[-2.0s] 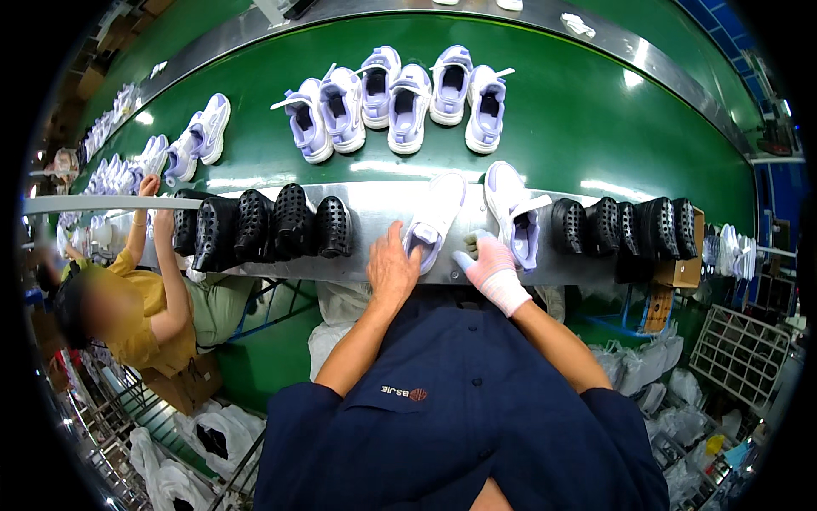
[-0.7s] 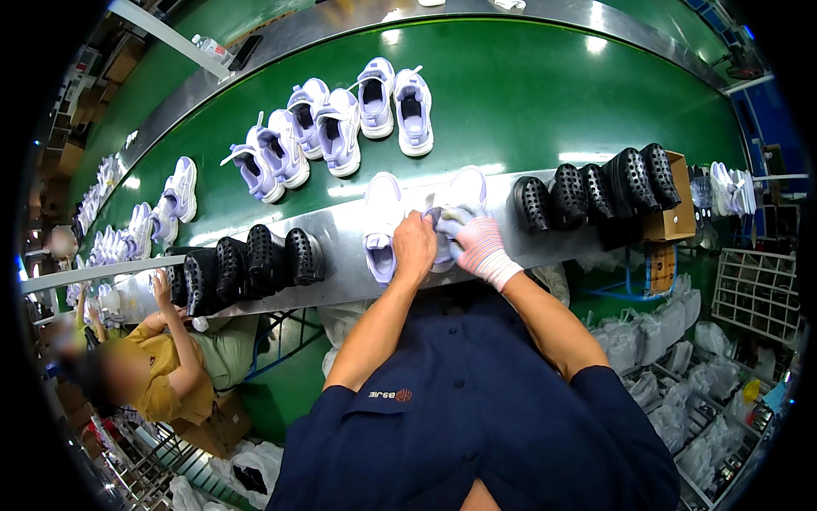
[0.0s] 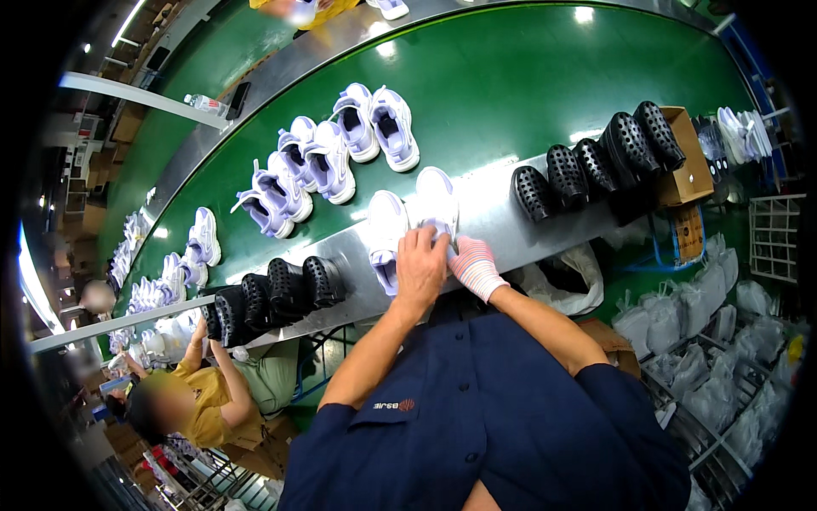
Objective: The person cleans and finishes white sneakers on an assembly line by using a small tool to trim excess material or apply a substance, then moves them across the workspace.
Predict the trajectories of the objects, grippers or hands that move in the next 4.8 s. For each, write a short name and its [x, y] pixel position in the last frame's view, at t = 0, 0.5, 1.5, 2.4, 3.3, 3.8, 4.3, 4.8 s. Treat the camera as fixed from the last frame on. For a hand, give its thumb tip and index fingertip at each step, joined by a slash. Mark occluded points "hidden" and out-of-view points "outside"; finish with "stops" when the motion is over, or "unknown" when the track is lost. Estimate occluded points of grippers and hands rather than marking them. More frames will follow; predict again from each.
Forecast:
white and lavender sneaker: [387, 238] [387, 238] [387, 238] [387, 238] [401, 228] [424, 206] [432, 95] [432, 95]
white and lavender sneaker: [437, 215] [442, 219] [451, 220] [465, 216] [437, 219] [456, 188] [466, 91] [466, 91]
white and lavender sneaker: [356, 121] [356, 121] [356, 121] [356, 121] [356, 121] [356, 121] [356, 121] [359, 153]
white and lavender sneaker: [394, 128] [394, 128] [394, 128] [394, 128] [394, 128] [394, 128] [394, 128] [398, 152]
left hand: [443, 247]/[444, 238] [443, 247]/[432, 251] [438, 240]/[441, 246] [456, 241]/[451, 232] [420, 284]/[415, 265] [383, 269]/[382, 257] [395, 186]/[378, 147] [414, 183]/[394, 178]
right hand: [446, 251]/[458, 249] [437, 261]/[444, 254] [456, 233]/[455, 237] [475, 249]/[492, 242] [452, 258]/[462, 240] [447, 243]/[460, 231] [473, 136]/[477, 110] [533, 253]/[539, 248]

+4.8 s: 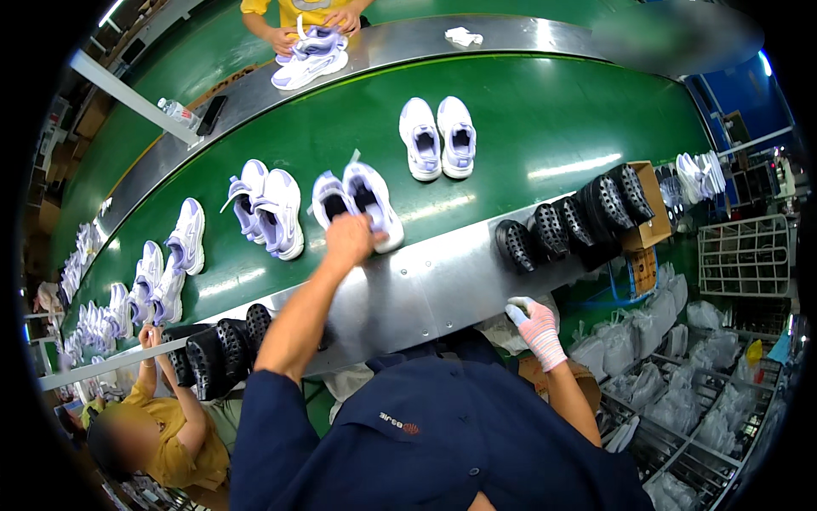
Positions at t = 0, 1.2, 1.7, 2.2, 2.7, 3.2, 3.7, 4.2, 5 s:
white and lavender sneaker: [332, 204] [392, 288] stops
white and lavender sneaker: [373, 204] [437, 266] [437, 262] [443, 258] [439, 259] [434, 266] [437, 273] stops
left hand: [387, 237]/[364, 231] [441, 266]/[427, 243] [426, 278]/[414, 248] [444, 285]/[446, 269] [439, 294]/[438, 284] [431, 291]/[421, 306] [433, 294]/[427, 306] [436, 292]/[432, 305] [430, 289]/[437, 302]
right hand: [508, 309]/[512, 303] [484, 283]/[490, 264] [448, 269]/[442, 254] [449, 286]/[464, 282] [439, 292]/[447, 293] [431, 313]/[439, 308] [446, 294]/[450, 292] [438, 264]/[445, 273] [447, 284]/[446, 286]

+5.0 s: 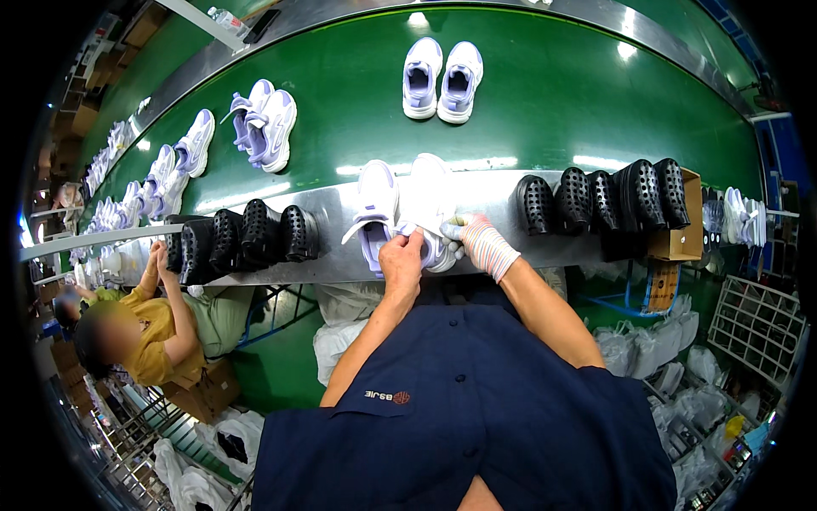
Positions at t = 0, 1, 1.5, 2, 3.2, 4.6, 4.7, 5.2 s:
white and lavender sneaker: [375, 215] [375, 215] [380, 218] [376, 221] [377, 235] [375, 224] [360, 228] [360, 260]
white and lavender sneaker: [431, 212] [438, 208] [444, 191] stops
left hand: [418, 228]/[423, 244] [428, 230]/[425, 227] [384, 254]/[370, 246] [380, 256]/[370, 248] [384, 255]/[380, 253] [383, 258]/[373, 243] [376, 263]/[366, 243] [348, 269]/[348, 235]
right hand: [439, 228]/[438, 230] [444, 240]/[465, 235] [468, 215]/[483, 203] [394, 220]/[389, 207] [425, 207]/[427, 202] [379, 214]/[378, 183] [378, 228]/[373, 192] [383, 275]/[378, 270]

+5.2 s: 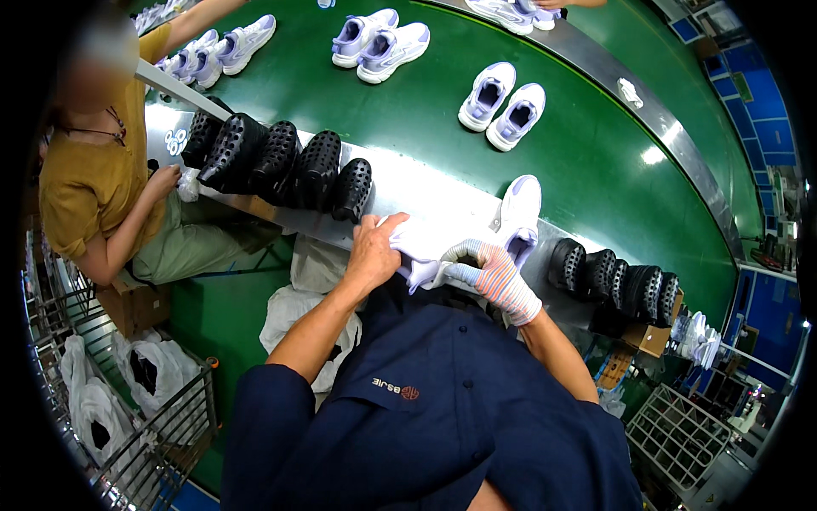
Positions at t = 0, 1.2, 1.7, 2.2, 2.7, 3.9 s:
white and lavender sneaker: [486, 96] [486, 96] [486, 96] [486, 96] [486, 96] [468, 80]
white and lavender sneaker: [517, 116] [517, 116] [517, 116] [517, 116] [517, 116] [493, 104]
white and lavender sneaker: [431, 249] [423, 247] [430, 203] [429, 204] [434, 209] [536, 165]
white and lavender sneaker: [517, 222] [517, 222] [517, 222] [517, 222] [525, 228] [570, 182]
left hand: [388, 249]/[403, 216] [385, 249]/[393, 231] [429, 230]/[424, 218] [427, 230]/[429, 223] [421, 267]/[436, 258] [463, 136]/[468, 120]
right hand: [448, 273]/[442, 266] [438, 239]/[449, 232] [431, 240]/[445, 242] [433, 242]/[439, 243] [503, 268]/[517, 259] [525, 197]/[534, 198]

